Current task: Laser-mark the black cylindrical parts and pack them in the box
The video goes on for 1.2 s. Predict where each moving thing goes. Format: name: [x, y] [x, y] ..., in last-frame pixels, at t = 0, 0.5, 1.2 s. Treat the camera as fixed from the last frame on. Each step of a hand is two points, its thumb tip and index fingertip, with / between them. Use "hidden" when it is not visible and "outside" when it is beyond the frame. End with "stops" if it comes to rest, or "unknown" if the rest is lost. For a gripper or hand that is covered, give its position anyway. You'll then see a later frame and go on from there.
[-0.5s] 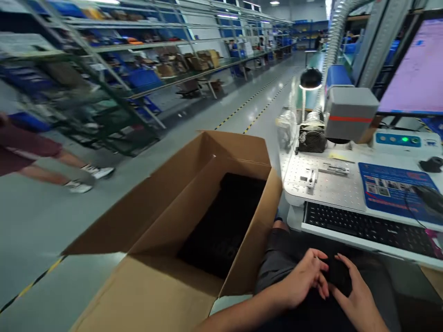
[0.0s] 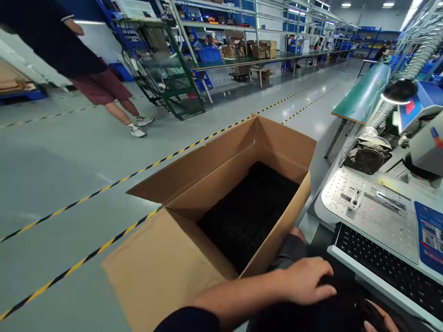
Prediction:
left hand: [337, 301]/[335, 279] [298, 254]/[302, 251] [315, 261]/[327, 246]

